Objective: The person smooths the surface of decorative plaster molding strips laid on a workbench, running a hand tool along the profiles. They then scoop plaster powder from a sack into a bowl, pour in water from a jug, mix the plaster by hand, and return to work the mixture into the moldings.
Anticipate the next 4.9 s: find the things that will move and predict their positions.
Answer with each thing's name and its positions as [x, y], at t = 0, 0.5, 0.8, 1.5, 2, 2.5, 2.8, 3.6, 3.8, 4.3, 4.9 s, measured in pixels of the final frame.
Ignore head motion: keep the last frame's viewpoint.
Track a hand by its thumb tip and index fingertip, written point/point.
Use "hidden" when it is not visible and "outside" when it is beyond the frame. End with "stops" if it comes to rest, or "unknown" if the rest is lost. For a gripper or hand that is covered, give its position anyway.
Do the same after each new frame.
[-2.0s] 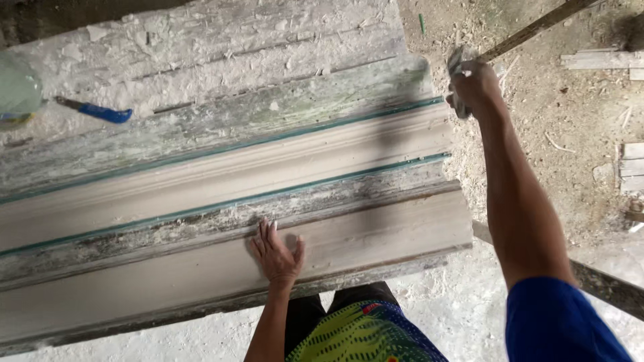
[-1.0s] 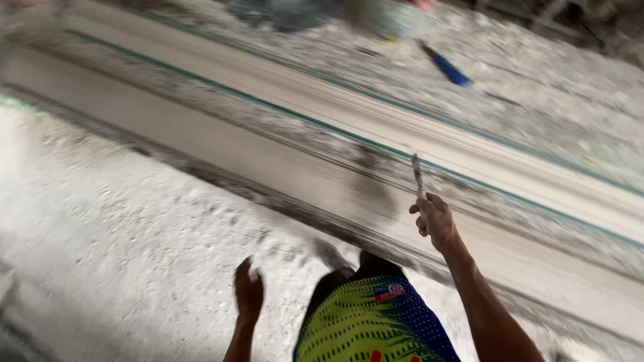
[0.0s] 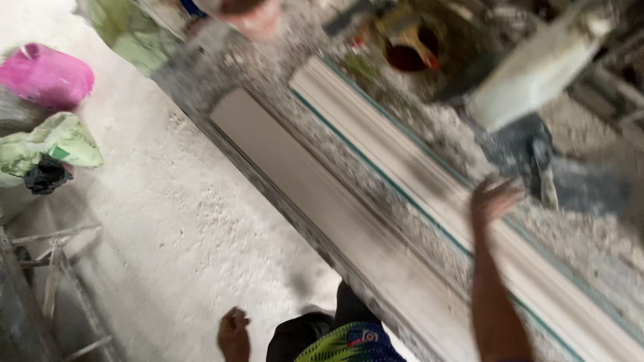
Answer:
plaster-coated orange mixing bowl: [247, 14] [247, 14] outside [144, 37] [178, 68] [170, 93] [178, 85] [197, 87] [213, 79] [213, 53] [197, 73]
purple plastic water dipper: hidden hidden hidden outside outside outside outside outside outside outside [165, 2]
left hand: [239, 304]/[238, 302] [164, 198]/[199, 194] [122, 170]/[138, 169] [119, 57]/[131, 61] [144, 76]/[157, 80] [138, 89]/[152, 92] [146, 84]/[161, 85] [166, 91]/[174, 89] [183, 90]/[188, 87] [197, 64]/[198, 58] [180, 91]/[186, 83]
right hand: [485, 176]/[505, 170] [245, 114]/[245, 118] [272, 18]/[275, 26] [172, 72]/[174, 77] [252, 46]/[249, 52] [285, 48]/[285, 61] [282, 54]/[291, 52] [279, 43]/[277, 55] [271, 35]/[276, 46] [236, 47]/[254, 53] [210, 68]/[216, 67]

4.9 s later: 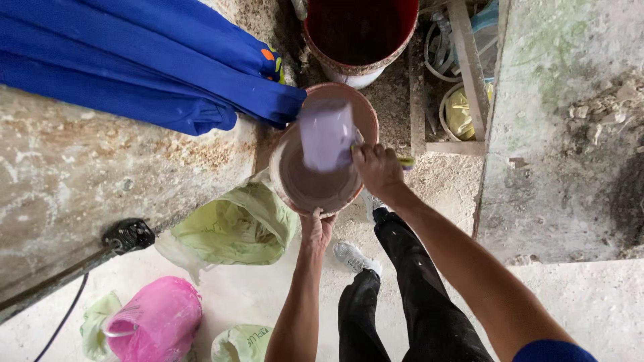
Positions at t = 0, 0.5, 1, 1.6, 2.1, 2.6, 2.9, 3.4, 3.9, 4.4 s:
plaster-coated orange mixing bowl: [316, 173] [319, 179] [320, 195] [319, 167] [319, 161] [318, 171] [317, 184] [316, 188] [334, 255] [256, 323]
purple plastic water dipper: [327, 137] [360, 12] [361, 15] [356, 39] [352, 102] [354, 51] [361, 8] [362, 26] [362, 26] hidden
left hand: [323, 208]/[305, 193] [320, 224]/[306, 212] [322, 236]/[310, 223] [322, 209]/[307, 197] [323, 201]/[307, 186] [320, 214]/[306, 203] [320, 227]/[308, 214] [318, 228]/[307, 215] [327, 293]/[322, 273] [268, 356]/[255, 339]
right hand: [357, 153]/[360, 145] [370, 87]/[380, 66] [368, 63]/[374, 60] [385, 74]/[395, 66] [384, 130]/[397, 118] [387, 82]/[389, 85] [372, 43]/[380, 42] [303, 136]/[317, 131] [324, 206]/[343, 195] [235, 279]/[254, 261]

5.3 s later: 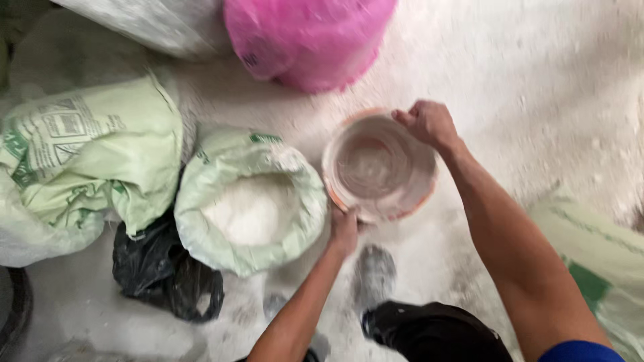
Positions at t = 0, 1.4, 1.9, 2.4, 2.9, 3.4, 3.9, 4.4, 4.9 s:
plaster-coated orange mixing bowl: [379, 166] [379, 147] stops
open light green sack of plaster powder: [251, 203] [254, 165] [254, 153] [266, 167] [263, 172] [264, 173] [261, 173] [270, 176] [269, 175]
left hand: [362, 206]/[360, 197] [210, 141]/[177, 125] [247, 214]/[231, 209] [271, 214]/[251, 207] [250, 214]/[237, 206] [252, 208]/[236, 204] [259, 209]/[240, 204] [268, 217]/[253, 208] [268, 209]/[250, 203]
right hand: [393, 113]/[411, 114] [264, 84]/[277, 54] [222, 157]/[219, 142] [267, 196]/[259, 188] [286, 149]/[282, 144] [380, 118]/[377, 127] [286, 158]/[284, 148] [279, 183]/[279, 181] [281, 163]/[276, 166]

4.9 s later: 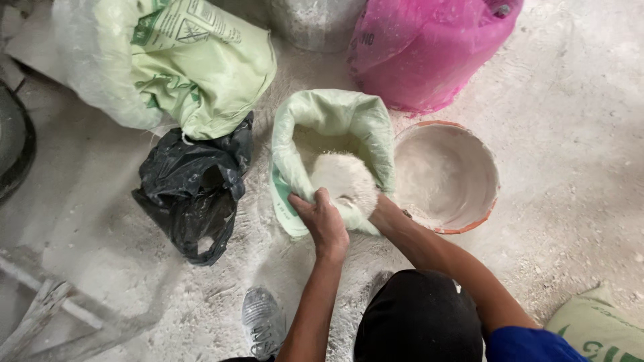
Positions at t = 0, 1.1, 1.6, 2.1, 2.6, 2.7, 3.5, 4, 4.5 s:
left hand: [321, 191]/[300, 183] [318, 187]/[299, 181] [322, 189]/[304, 184] [312, 184]/[296, 179] [314, 184]/[296, 179] [314, 185]/[296, 178] [314, 192]/[299, 183] [310, 187]/[293, 180] [308, 186]/[293, 178]
right hand: [332, 171]/[324, 173] [323, 164]/[318, 155] [318, 203]/[308, 195] [357, 171]/[354, 153] [436, 173]/[436, 164] [438, 173]/[440, 163] [316, 212]/[307, 203] [345, 185]/[340, 172] [440, 178]/[437, 176]

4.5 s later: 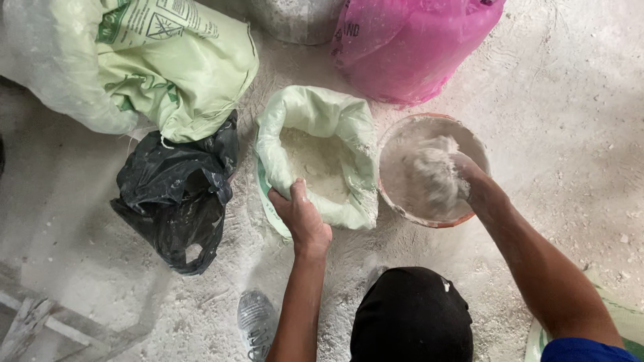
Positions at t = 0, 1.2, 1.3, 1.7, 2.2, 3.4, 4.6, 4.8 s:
left hand: [297, 180]/[281, 173] [300, 190]/[282, 180] [301, 189]/[278, 178] [295, 185]/[280, 178] [292, 184]/[277, 175] [299, 186]/[288, 176] [293, 192]/[264, 192] [331, 210]/[296, 208]
right hand: [430, 166]/[426, 164] [303, 203]/[296, 203] [297, 198]/[291, 196] [369, 158]/[371, 151] [418, 164]/[420, 152] [301, 198]/[293, 183] [409, 164]/[427, 135] [350, 145]/[361, 104]

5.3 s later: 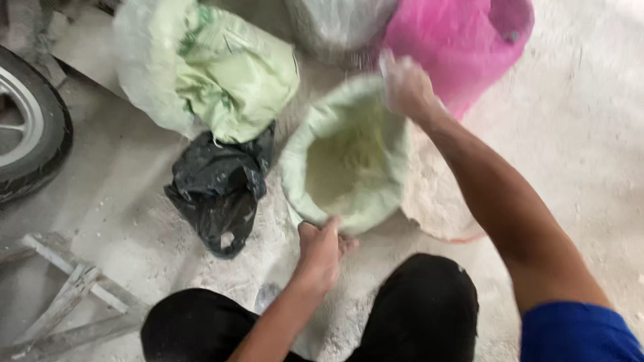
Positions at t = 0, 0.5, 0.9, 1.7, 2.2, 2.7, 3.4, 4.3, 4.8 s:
plaster-coated orange mixing bowl: [446, 189] [446, 189] [446, 189] [446, 189] [446, 189] [449, 203] [447, 273] hidden hidden
open light green sack of plaster powder: [345, 159] [350, 174] stops
left hand: [340, 213]/[325, 212] [104, 137]/[82, 139] [127, 153]/[103, 148] [115, 155]/[98, 139] [392, 267]/[389, 246] [420, 236]/[402, 237] [397, 278]/[385, 272] unknown
right hand: [392, 76]/[391, 51] [237, 193]/[227, 179] [211, 179]/[206, 169] [204, 198]/[195, 187] [437, 157]/[436, 144] [472, 164]/[478, 158] [495, 256]/[506, 267] unknown

